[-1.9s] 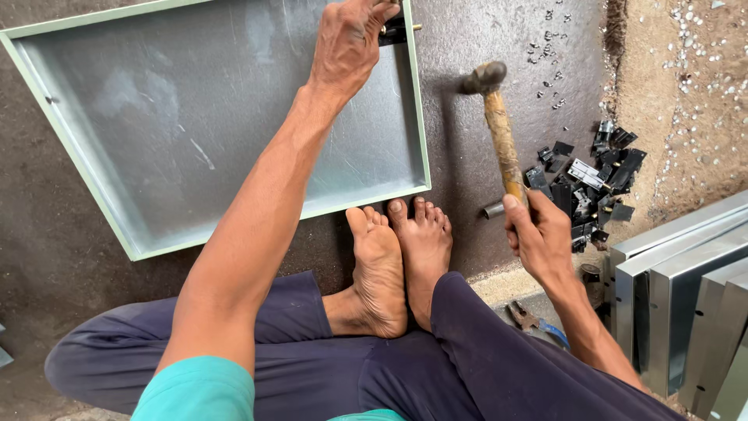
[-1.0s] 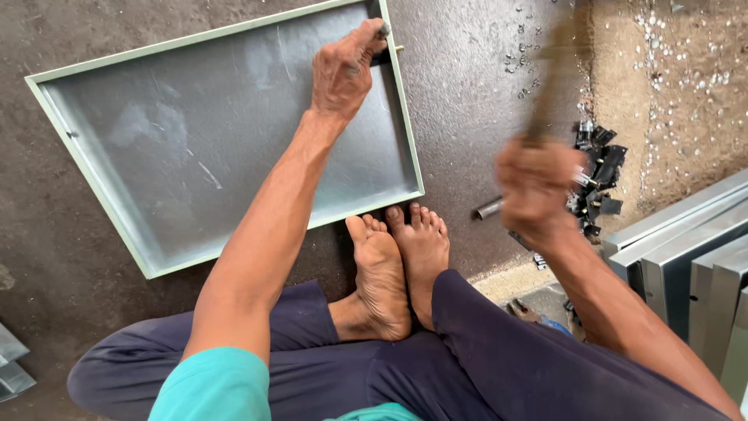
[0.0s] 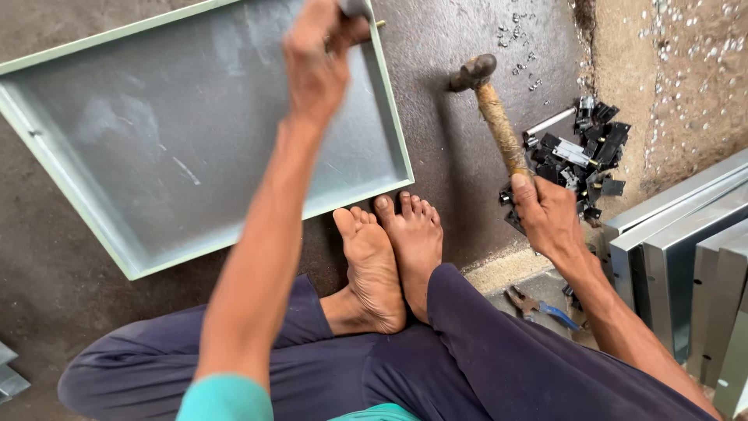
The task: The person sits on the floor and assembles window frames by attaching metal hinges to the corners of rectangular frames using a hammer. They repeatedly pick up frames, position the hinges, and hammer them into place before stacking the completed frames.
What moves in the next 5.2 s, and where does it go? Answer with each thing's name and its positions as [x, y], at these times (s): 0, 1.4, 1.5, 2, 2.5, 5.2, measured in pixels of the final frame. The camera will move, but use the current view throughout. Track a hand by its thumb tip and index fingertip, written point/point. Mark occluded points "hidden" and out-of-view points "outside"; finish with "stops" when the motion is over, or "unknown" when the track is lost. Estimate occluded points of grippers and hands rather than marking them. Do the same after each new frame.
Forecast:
wooden-handled hammer: [497, 120] [484, 132] [510, 161] [538, 171] [538, 171] [439, 58]
short thick steel punch: [354, 7] outside [383, 39] [491, 85] stops
left hand: [371, 29]/[372, 18] [364, 13]/[373, 6] [382, 48]/[388, 33] [342, 60]/[327, 39] [303, 226]/[283, 221] unknown
right hand: [521, 180]/[523, 211] [508, 193]/[508, 202] [529, 209]/[540, 219] [543, 67]/[548, 59] [451, 137]/[449, 126] [445, 150]/[450, 163]

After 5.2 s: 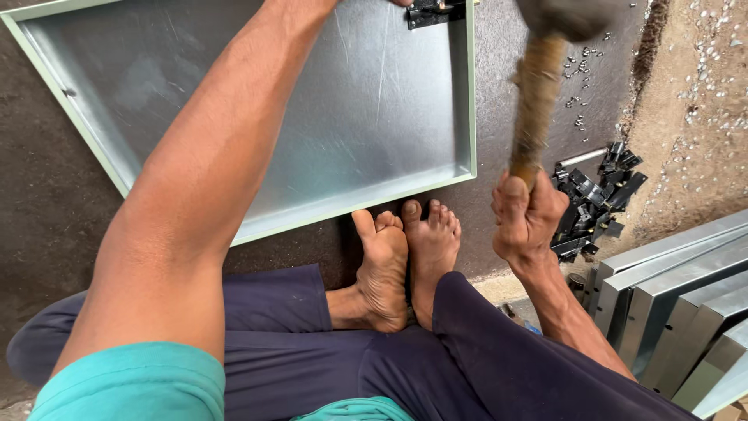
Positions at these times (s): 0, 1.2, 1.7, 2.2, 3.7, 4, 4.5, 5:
green-edged metal tray frame: hidden hidden hidden hidden [181, 107] [252, 114] [261, 103] [227, 101]
wooden-handled hammer: [538, 99] [486, 92] [734, 138] [710, 163] hidden [521, 226] stops
right hand: [508, 185]/[500, 195] [495, 176]/[492, 200] [591, 181]/[549, 181] [590, 160]/[561, 141] [415, 232]/[424, 225] [419, 239]/[410, 224] [568, 241]/[582, 238] [583, 172]/[597, 160]

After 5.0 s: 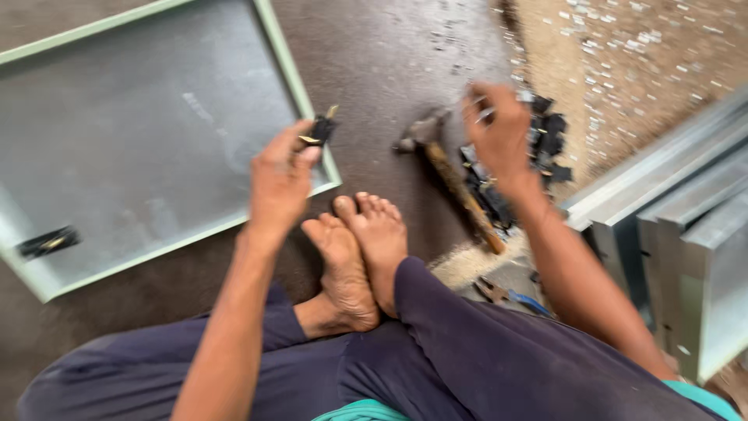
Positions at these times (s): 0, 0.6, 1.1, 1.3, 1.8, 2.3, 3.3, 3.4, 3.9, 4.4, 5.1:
green-edged metal tray frame: [134, 140] [134, 140] [134, 140] [134, 140] [146, 142] [148, 133] stops
wooden-handled hammer: [453, 181] [453, 181] [453, 181] [453, 181] [453, 181] [445, 161] [356, 124] [396, 131] [456, 213] [424, 188] [405, 94]
black latch hinge with brass pin: [319, 129] [232, 130] [299, 129] [297, 125] [305, 116] [305, 112] [301, 115] [301, 115] [310, 112] stops
thin silver metal rod: [490, 111] [490, 111] [490, 111] [490, 111] [490, 111] [490, 111] [490, 111] [490, 111] [418, 105] [270, 93] [258, 115]
dark pointed metal punch: hidden hidden hidden [267, 145] [276, 136] [278, 126] [279, 129] [278, 131] hidden hidden hidden
left hand: [317, 152]/[310, 123] [229, 150]/[225, 145] [289, 134]/[290, 128] [293, 139]/[287, 126] [301, 127]/[293, 115] [301, 124]/[294, 115] [294, 117]/[287, 117] [293, 121]/[285, 117] [491, 112]/[494, 104] [298, 91]/[302, 82] [305, 94]/[306, 78]
right hand: [463, 107]/[469, 91] [488, 77]/[484, 78] [344, 117]/[336, 112] [325, 113]/[318, 88] [318, 122]/[329, 117] [455, 198]/[476, 196] [379, 178]/[388, 196] [407, 186]/[410, 203] [470, 255]/[474, 266] [451, 237]/[446, 241] [423, 168]/[430, 181]

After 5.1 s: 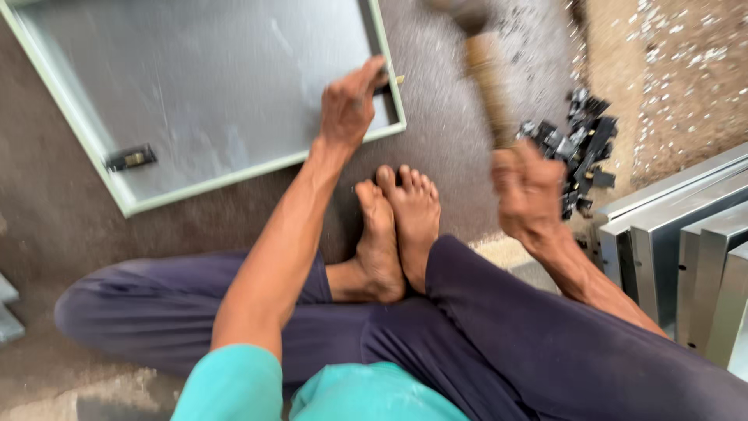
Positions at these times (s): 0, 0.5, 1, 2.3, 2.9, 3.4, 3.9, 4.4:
green-edged metal tray frame: [210, 76] [210, 76] [210, 76] [210, 76] [210, 76] [236, 82] [238, 92] [249, 99]
wooden-handled hammer: [487, 82] [505, 165] [507, 161] [448, 124] [534, 195] [534, 195] [497, 160] [516, 164]
thin silver metal rod: [381, 72] outside stops
short thick steel punch: hidden hidden hidden [400, 80] [488, 206] stops
dark pointed metal punch: hidden hidden hidden hidden [382, 94] [352, 148] hidden hidden
left hand: [380, 72]/[385, 56] [422, 23]/[423, 16] unknown
right hand: [498, 156]/[497, 171] [517, 211]/[523, 231] [518, 210]/[519, 232] [478, 180]/[479, 185] [567, 109]/[572, 103] [482, 140]/[473, 123] [469, 154]/[488, 125] [526, 219]/[534, 212]

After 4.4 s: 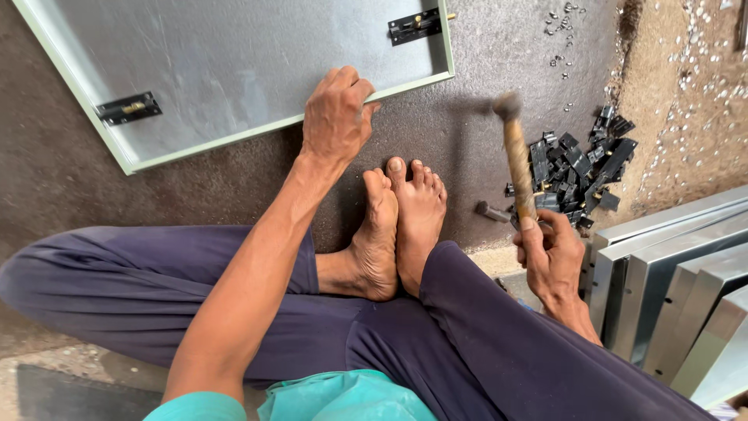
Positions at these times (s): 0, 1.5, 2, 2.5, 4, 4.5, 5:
green-edged metal tray frame: [240, 41] [232, 38] [228, 34] [229, 19] hidden outside hidden
wooden-handled hammer: [518, 161] [496, 88] [614, 83] [658, 138] hidden hidden [467, 173]
left hand: [377, 104]/[369, 97] [387, 47]/[373, 44] outside outside unknown
right hand: [524, 223]/[531, 216] [493, 173]/[481, 192] [517, 171]/[496, 187] [534, 177]/[515, 168] outside unknown

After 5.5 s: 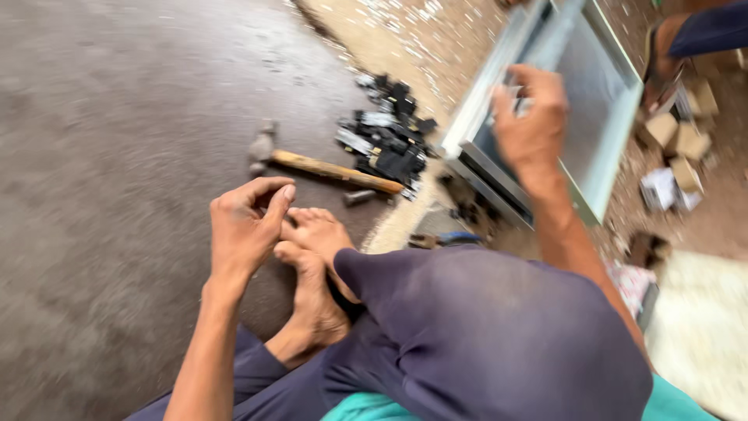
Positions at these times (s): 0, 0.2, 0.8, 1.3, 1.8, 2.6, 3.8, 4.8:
green-edged metal tray frame: [579, 105] [581, 106] [304, 148] [39, 270] [64, 275] [68, 292] [64, 267] [67, 268]
wooden-handled hammer: [321, 167] [321, 167] [321, 167] [321, 167] [321, 167] [273, 181] [237, 127] [313, 170]
left hand: [291, 186]/[290, 177] [390, 183]/[387, 175] [205, 241]/[116, 192] [137, 302]/[124, 293] [252, 271]/[232, 278] [140, 208]/[112, 187] [114, 118]/[95, 132] [285, 194]/[284, 185]
right hand: [500, 91]/[514, 74] [528, 132]/[534, 138] [402, 209]/[394, 191] [357, 186]/[344, 164] [398, 154]/[411, 130] [317, 155]/[297, 148] [253, 139]/[247, 136] [346, 146]/[344, 139]

